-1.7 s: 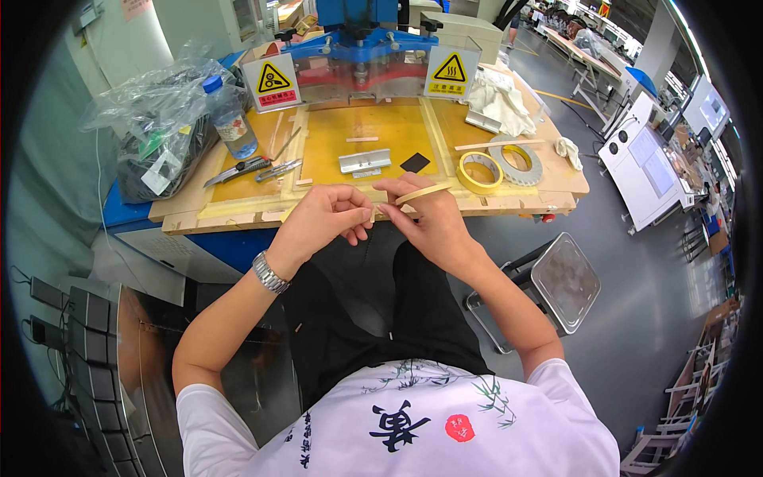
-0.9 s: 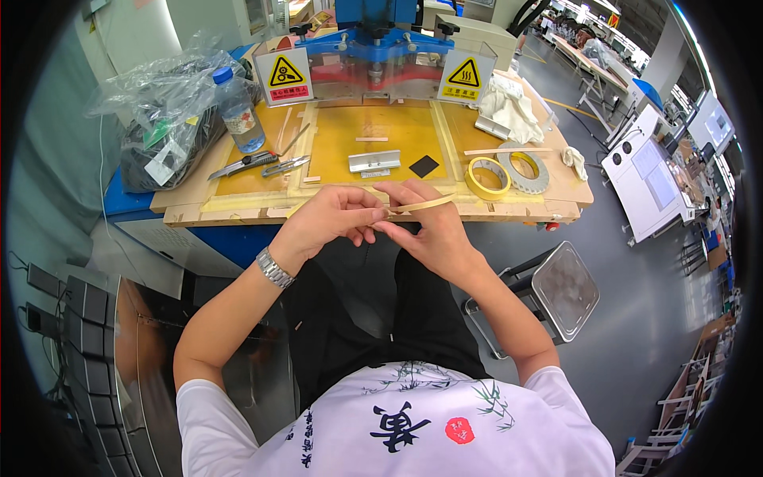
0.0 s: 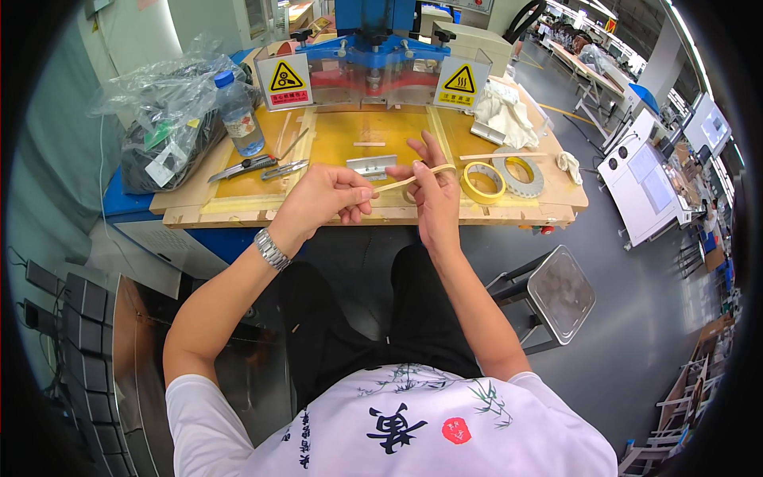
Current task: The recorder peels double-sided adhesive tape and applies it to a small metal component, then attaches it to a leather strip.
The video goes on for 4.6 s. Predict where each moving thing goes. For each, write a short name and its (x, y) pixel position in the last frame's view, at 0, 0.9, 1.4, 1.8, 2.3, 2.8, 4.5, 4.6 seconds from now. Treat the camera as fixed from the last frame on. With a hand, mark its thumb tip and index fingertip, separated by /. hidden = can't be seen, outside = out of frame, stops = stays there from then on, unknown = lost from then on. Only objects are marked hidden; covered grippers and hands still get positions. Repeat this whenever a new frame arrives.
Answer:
thin double-sided tape roll: (430, 179) (438, 174) (435, 172) (431, 169) (430, 170) (430, 169) (424, 160) (424, 160)
left hand: (371, 192)/(371, 197) (344, 181)/(343, 171) (349, 179)/(342, 163) (350, 179)/(342, 156) (353, 183)/(346, 159) (352, 184)/(345, 160) (354, 182)/(360, 170) (359, 186)/(367, 174)
right hand: (420, 164)/(427, 132) (397, 171)/(410, 145) (391, 176)/(407, 161) (390, 177)/(404, 166) (390, 179)/(406, 148) (390, 177)/(403, 140) (389, 172)/(396, 151) (388, 172)/(396, 151)

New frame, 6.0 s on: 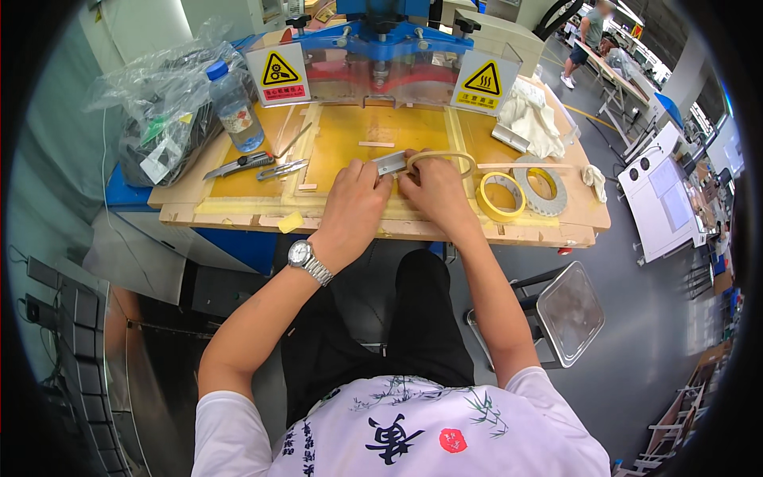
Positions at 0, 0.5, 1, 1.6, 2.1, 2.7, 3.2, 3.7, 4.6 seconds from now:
thin double-sided tape roll: (441, 163) (439, 179) (443, 188) stops
metal thread snips: (283, 171) (283, 171) (283, 171) (291, 163) (299, 157) (372, 196) (380, 214) (384, 212) (394, 206)
left hand: (377, 196)/(386, 183) (362, 204)/(377, 188) (361, 207)/(379, 188) (315, 174)/(320, 161) (301, 169)/(303, 174) (377, 204)/(372, 219) (388, 196)/(394, 203) (391, 193)/(400, 215) (394, 190)/(402, 199)
right hand: (404, 177)/(409, 169) (407, 197)/(411, 167) (406, 190)/(413, 169) (404, 185)/(412, 169) (403, 187)/(412, 170) (407, 183)/(415, 164) stops

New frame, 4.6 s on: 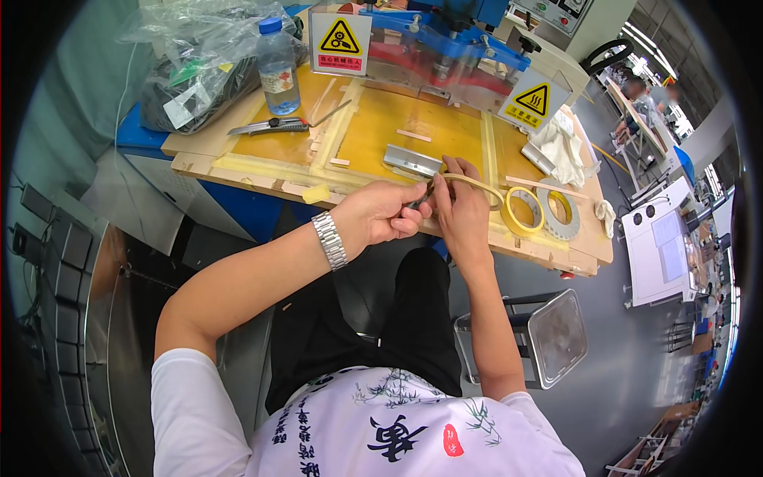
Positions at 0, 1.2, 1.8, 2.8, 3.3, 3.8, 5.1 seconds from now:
thin double-sided tape roll: (470, 188) (473, 190) (482, 191) (498, 219) (549, 243) (609, 213) (592, 227)
small silver metal channel piece: (412, 163) (415, 169) (417, 170) (406, 163) (409, 163) (400, 162) (446, 185)
metal thread snips: (420, 199) (391, 214) (324, 140) (330, 136) stops
left hand: (423, 183)/(428, 194) (396, 196)/(406, 217) (399, 145)/(390, 140) (405, 156)/(400, 150) (404, 162)/(398, 156) (406, 151)/(395, 145) (437, 200)/(423, 204)
right hand: (440, 177)/(447, 159) (443, 176)/(445, 167) (444, 179)/(442, 190) (462, 199)/(445, 212) (507, 240)/(492, 255) (583, 225)/(588, 231) (445, 198)/(427, 192)

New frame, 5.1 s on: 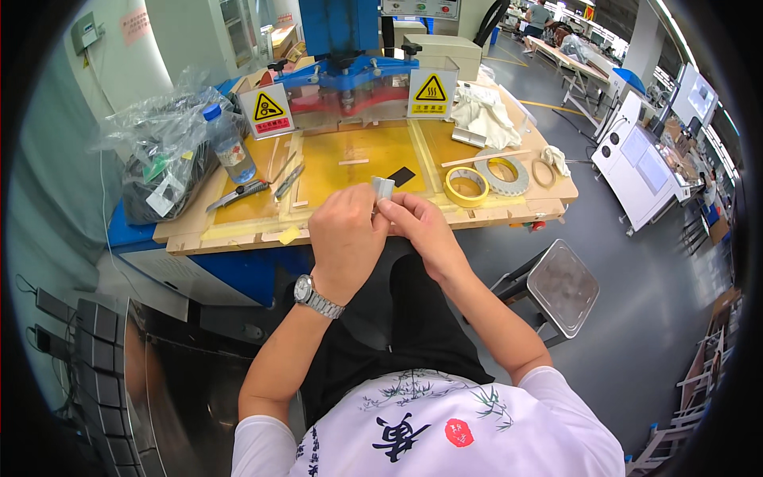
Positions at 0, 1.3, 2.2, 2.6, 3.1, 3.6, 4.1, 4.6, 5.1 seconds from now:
small silver metal channel piece: (383, 190) (379, 246) (374, 243) (372, 246) (368, 263) (367, 258) (352, 178) (348, 153) (348, 139)
left hand: (379, 204)/(368, 211) (363, 233)/(360, 240) (359, 253)/(361, 261) (359, 260)/(357, 265) (351, 251)/(353, 258) (319, 238)/(316, 214) (328, 184)/(326, 178) (333, 154)/(332, 155) (327, 140)/(328, 143)
right hand: (384, 200)/(373, 202) (381, 227)/(366, 237) (381, 229)/(365, 232) (381, 232)/(365, 235) (369, 250)/(358, 255) (354, 238)/(349, 242) (368, 158)/(350, 170) (352, 154)/(348, 156) (354, 139)/(349, 142)

